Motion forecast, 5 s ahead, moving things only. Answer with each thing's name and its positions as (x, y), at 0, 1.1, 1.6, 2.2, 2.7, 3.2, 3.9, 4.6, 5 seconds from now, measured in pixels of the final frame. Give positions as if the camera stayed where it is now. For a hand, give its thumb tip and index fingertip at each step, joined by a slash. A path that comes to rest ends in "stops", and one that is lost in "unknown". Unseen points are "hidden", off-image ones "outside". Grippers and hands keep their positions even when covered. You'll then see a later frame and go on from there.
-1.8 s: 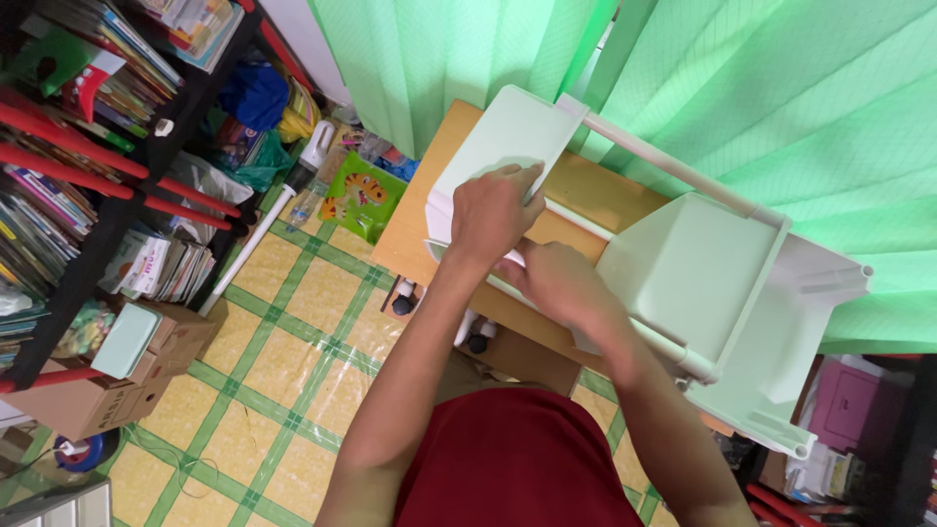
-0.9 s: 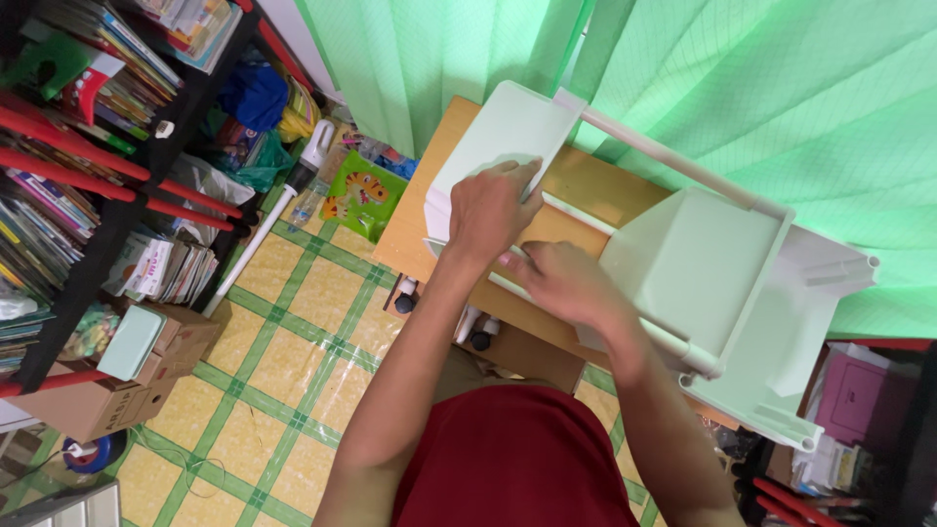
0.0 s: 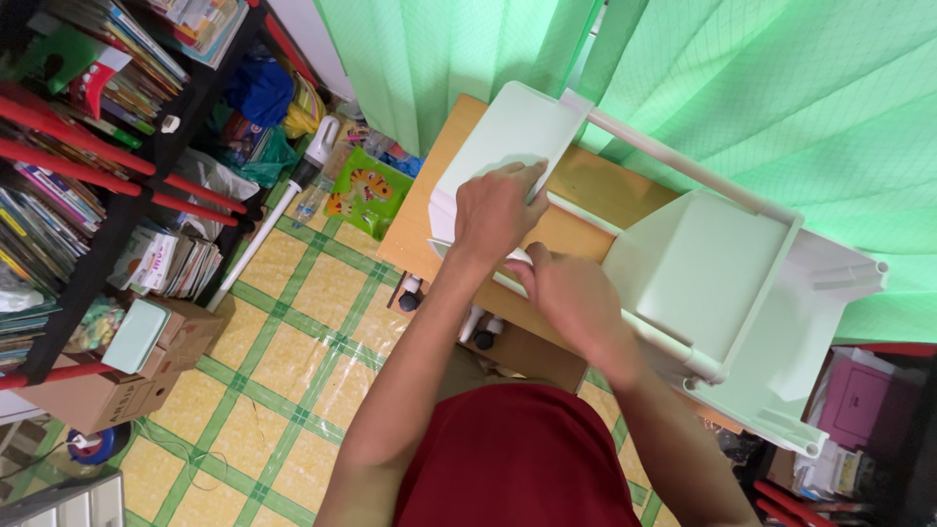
right hand: (511, 268)/(538, 266) (509, 271)/(527, 263) (522, 284)/(551, 287) (504, 272)/(513, 260) (502, 274)/(523, 280) (509, 285)/(532, 270) (510, 270)/(511, 261) (533, 269)/(566, 298) (532, 288)/(555, 279)

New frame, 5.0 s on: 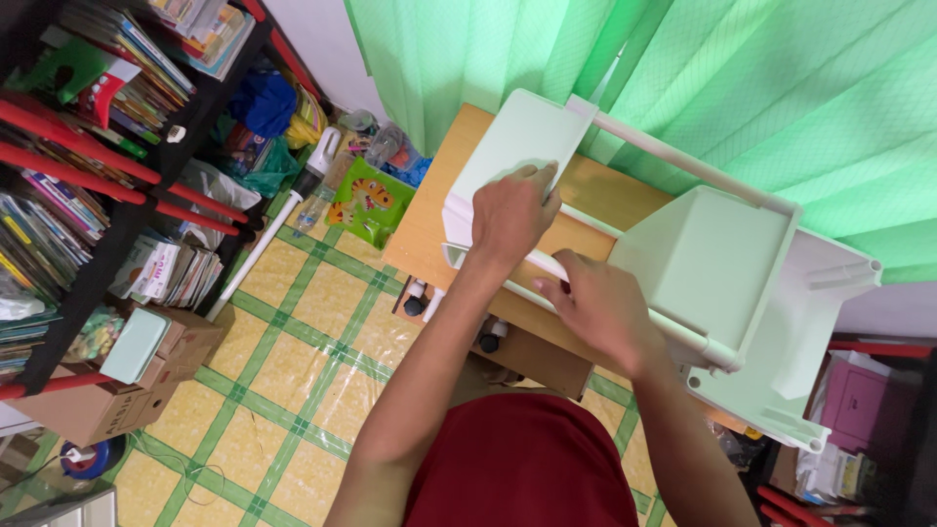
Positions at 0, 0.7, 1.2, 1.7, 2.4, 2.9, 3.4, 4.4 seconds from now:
right hand: (541, 283)/(563, 274) (540, 256)/(562, 278) (535, 266)/(543, 266) (526, 263)/(534, 254) (531, 274)/(536, 289) (514, 272)/(521, 265) (520, 281)/(535, 257) (518, 270)/(529, 253)

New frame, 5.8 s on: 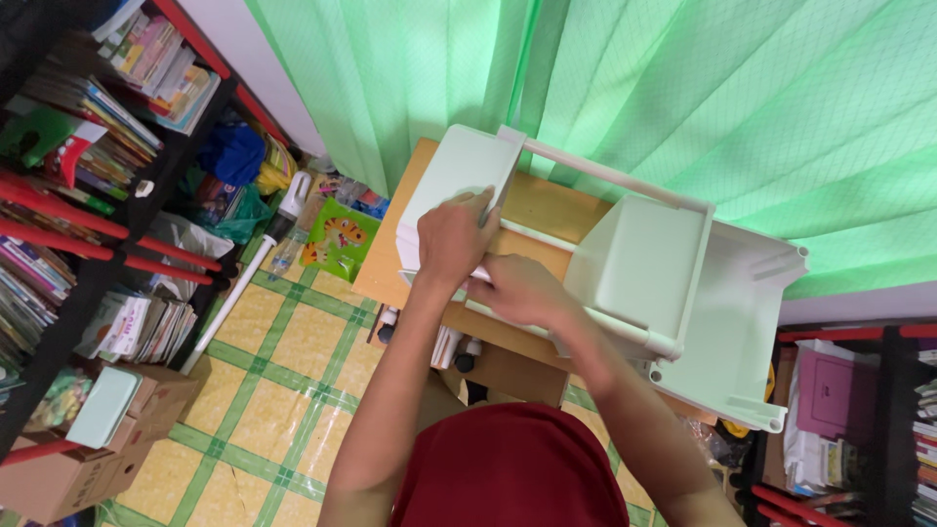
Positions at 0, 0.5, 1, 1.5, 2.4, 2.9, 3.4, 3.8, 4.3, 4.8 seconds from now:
right hand: (467, 287)/(471, 272) (481, 279)/(483, 260) (481, 283)/(498, 283) (488, 275)/(507, 292) (489, 273)/(496, 292) (489, 290)/(500, 273) (482, 285)/(491, 274) (481, 276)/(490, 284) (488, 288)/(504, 275) (492, 289)/(502, 269)

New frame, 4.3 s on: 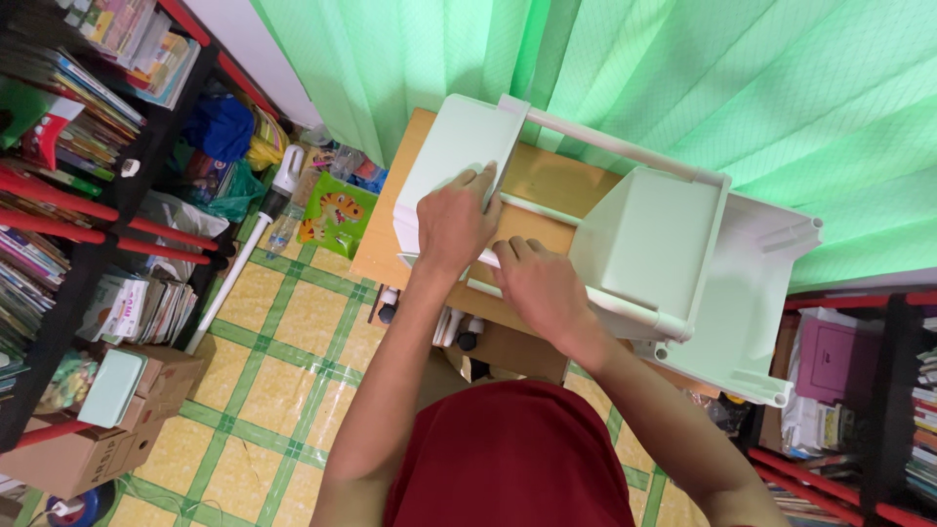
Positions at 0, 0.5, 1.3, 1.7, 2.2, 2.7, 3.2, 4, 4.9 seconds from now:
right hand: (490, 271)/(507, 257) (494, 271)/(504, 250) (482, 273)/(502, 259) (475, 264)/(487, 262) (477, 263)/(492, 276) (485, 257)/(493, 271) (476, 270)/(487, 257) (474, 263)/(477, 258) (473, 261)/(474, 257)

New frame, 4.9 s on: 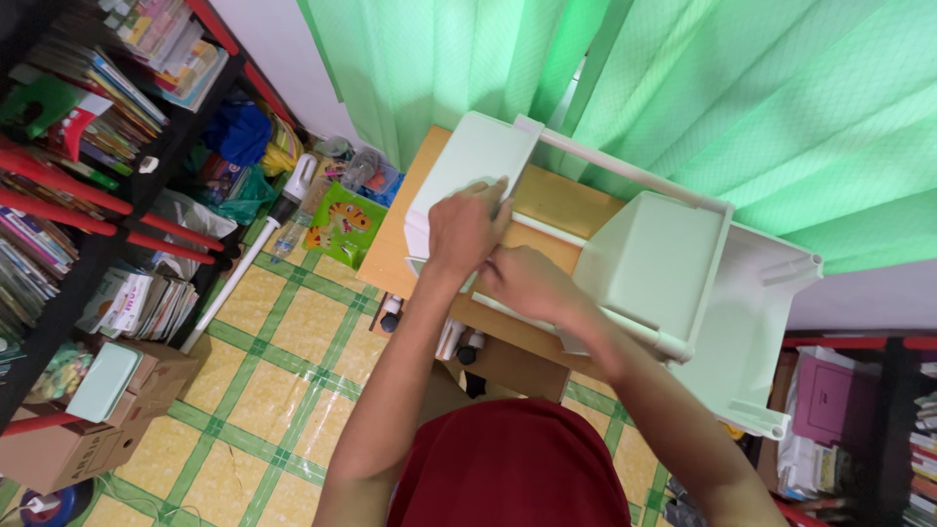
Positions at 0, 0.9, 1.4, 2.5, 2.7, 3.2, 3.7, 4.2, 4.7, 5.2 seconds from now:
white three-tier plastic rack: (627, 271) (615, 286) (613, 282) (606, 288) (610, 292) (607, 285) (610, 288) (624, 273) stops
white plastic pole: (568, 303) (553, 319) (553, 319) (553, 319) (553, 319) (553, 319) (553, 319) (563, 312) stops
white plastic pole: (621, 168) (620, 185) (619, 184) (615, 184) (616, 188) (615, 185) (614, 183) (622, 182) stops
left hand: (509, 200)/(506, 176) (522, 182)/(530, 134) (514, 172)/(523, 135) (517, 161)/(522, 130) (514, 166)/(524, 135) (518, 168)/(527, 133) (515, 164)/(529, 126) (492, 234)/(469, 178) (469, 218)/(472, 189) (471, 220)/(472, 189)
right hand: (480, 266)/(481, 263) (539, 178)/(552, 187) (528, 160)/(547, 155) (531, 161)/(543, 169) (532, 170)/(550, 170) (524, 167)/(535, 162) (530, 155)/(546, 145) (483, 276)/(489, 261) (466, 274)/(478, 264) (472, 269)/(482, 275)

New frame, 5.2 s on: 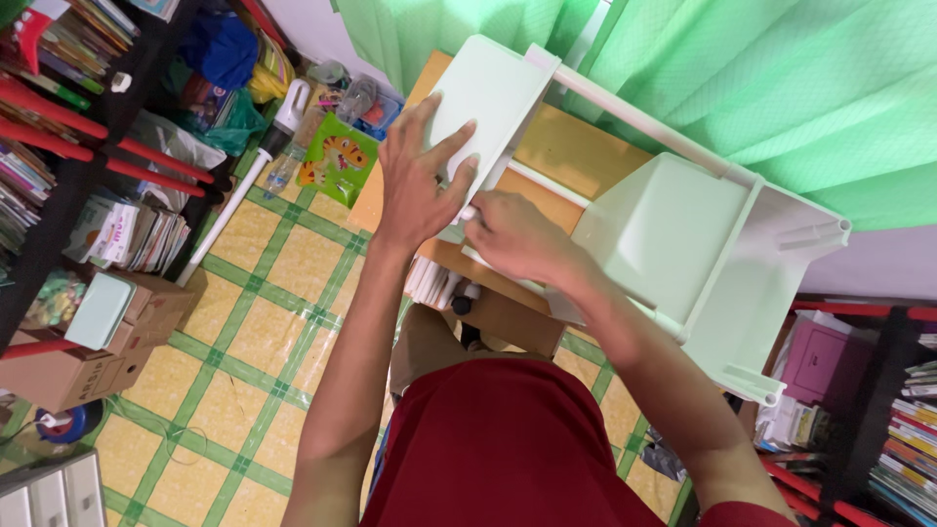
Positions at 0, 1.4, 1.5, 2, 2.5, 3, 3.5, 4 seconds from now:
white three-tier plastic rack: (634, 236) (621, 246) (619, 243) (614, 255) (612, 266) stops
white plastic pole: (562, 268) (587, 319) stops
white plastic pole: (646, 123) (646, 123) (648, 126) (635, 144) (634, 154) stops
left hand: (470, 164)/(472, 127) (512, 131)/(508, 86) (529, 125)/(532, 65) (531, 106)/(540, 70) (530, 116)/(540, 87) (532, 120)/(536, 89) (531, 118)/(538, 94) (529, 122)/(532, 80)
right hand: (468, 220)/(480, 226) (569, 117)/(575, 99) (566, 79)/(581, 59) (539, 106)/(556, 105) (539, 119)/(547, 112) (541, 127)/(549, 119) (539, 96)/(542, 128) (562, 114)/(564, 102)

